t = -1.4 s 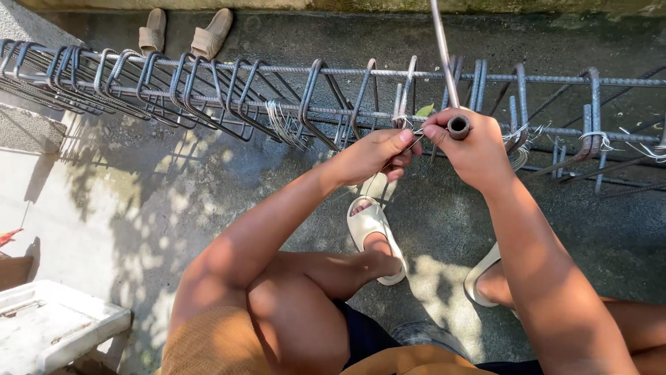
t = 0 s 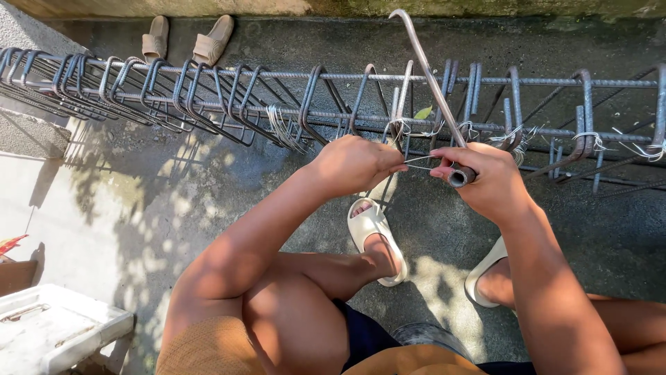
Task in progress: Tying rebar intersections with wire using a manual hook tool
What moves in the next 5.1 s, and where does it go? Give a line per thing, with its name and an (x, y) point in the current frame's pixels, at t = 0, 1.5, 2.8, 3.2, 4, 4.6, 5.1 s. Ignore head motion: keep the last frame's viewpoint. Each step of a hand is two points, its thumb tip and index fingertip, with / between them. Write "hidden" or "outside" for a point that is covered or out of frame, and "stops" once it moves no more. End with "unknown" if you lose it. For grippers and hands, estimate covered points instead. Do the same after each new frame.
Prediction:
metal T-handle hook tool: (439, 96) (449, 172) (450, 62) (432, 65) (438, 91) (358, 183) (353, 186)
thin silver tie wire piece: (418, 162) (341, 133) (371, 103) (366, 100) (364, 110) (361, 120) hidden
rectangular steel rebar stirrup: (361, 106) (361, 106) (356, 106) (349, 103) (342, 112) (347, 116) (371, 107)
left hand: (399, 163)/(395, 167) (321, 150)/(328, 154) (357, 124)/(364, 128) (352, 121)/(356, 126) (357, 118)/(357, 129) (364, 111)/(363, 135) (365, 113)/(359, 122)
right hand: (435, 171)/(437, 155) (478, 186)/(476, 183) (502, 33)/(488, 47) (477, 40)/(467, 55) (491, 92)/(495, 97) (337, 253)/(338, 243) (332, 248)/(335, 240)

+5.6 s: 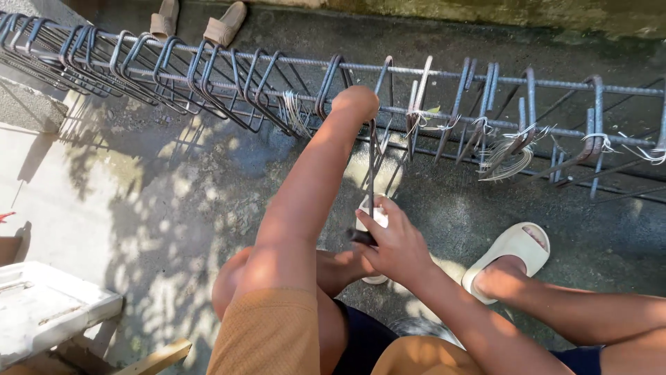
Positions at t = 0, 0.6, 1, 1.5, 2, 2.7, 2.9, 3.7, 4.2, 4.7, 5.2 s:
metal T-handle hook tool: (371, 182) (406, 93) (421, 85) (413, 110) (395, 138) (410, 145) (401, 147) (366, 190) (342, 186) (345, 180) (353, 173)
thin silver tie wire piece: hidden hidden hidden hidden (368, 113) (362, 120) (364, 116) (364, 126) (369, 123) (373, 120) (384, 115)
left hand: (366, 104)/(362, 110) (361, 108)/(361, 115) (355, 108)/(358, 118) (344, 116)/(347, 118) (356, 117)/(351, 122) (351, 122)/(348, 120) (349, 121)/(351, 131) (346, 124)/(351, 139) (360, 119)/(354, 133) (350, 152)/(345, 158) (343, 187)/(355, 189)
right hand: (357, 241)/(361, 206) (442, 50)/(441, 58) (484, 88)/(447, 53) (468, 123)/(447, 90) (430, 173)/(420, 148) (459, 179)/(439, 153) (436, 185)/(420, 160) (356, 253)/(359, 234) (305, 245)/(312, 230) (306, 242)/(310, 224) (315, 236)/(314, 223)

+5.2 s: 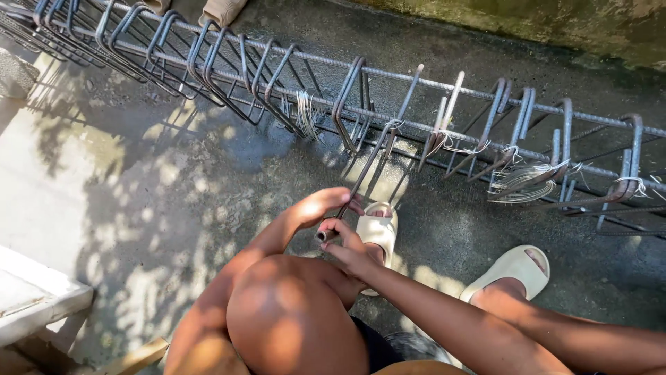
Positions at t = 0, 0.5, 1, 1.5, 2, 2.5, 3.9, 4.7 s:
metal T-handle hook tool: (358, 182) (346, 188) (325, 160) (315, 158) (340, 178) (339, 176) (338, 161) (344, 178)
thin silver tie wire piece: (392, 125) (377, 113) (385, 130) stops
rectangular steel rebar stirrup: (401, 117) (401, 117) (401, 117) (384, 122) (388, 120) (391, 117) (392, 121) (387, 117)
left hand: (347, 197)/(360, 199) (366, 128)/(371, 150) (365, 145)/(351, 146) (361, 145)/(351, 144) (367, 158)/(360, 162) (361, 164)/(364, 159) (364, 150)/(363, 146) (359, 148)/(363, 135)
right hand: (317, 246)/(316, 232) (311, 235)/(324, 230) (382, 178)/(372, 175) (382, 133)/(382, 143) (387, 141)/(374, 158) (389, 139)/(375, 158) (386, 135)/(386, 135) (371, 144)/(393, 124)

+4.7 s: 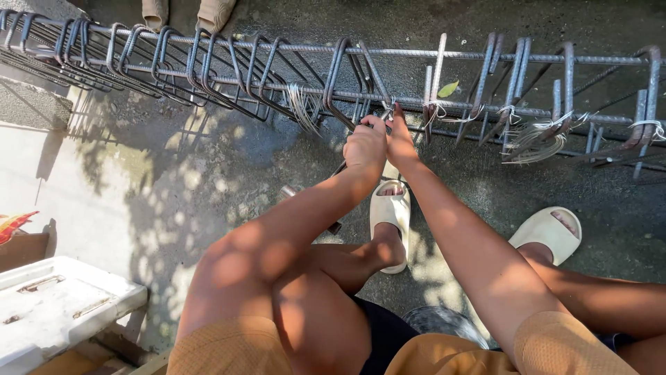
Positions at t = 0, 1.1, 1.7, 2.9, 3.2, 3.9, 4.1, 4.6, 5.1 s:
metal T-handle hook tool: (346, 165) (401, 169) (426, 177) (389, 178) (407, 175) (413, 171) (407, 171) (380, 163) (368, 168)
thin silver tie wire piece: (388, 108) (381, 104) (383, 106) (375, 107) (380, 108) (383, 109) (382, 116) (380, 114) (363, 144)
rectangular steel rebar stirrup: (384, 96) (380, 100) (380, 102) (376, 110) (376, 110) (376, 110) (376, 110) (378, 102) (383, 103)
left hand: (358, 132)/(361, 118) (363, 107)/(372, 104) (371, 93)/(392, 102) (361, 130)/(377, 139) (374, 120)/(385, 129) (382, 105)/(390, 113) (375, 111)/(387, 113) (401, 102)/(410, 110) (400, 106)/(410, 102)
right hand: (374, 125)/(396, 102) (406, 189)/(398, 197) (428, 186)/(418, 190) (393, 208)/(393, 189) (413, 272)/(410, 238) (468, 224)/(446, 215) (442, 234)/(446, 227) (375, 233)/(388, 227) (363, 197)/(410, 205)

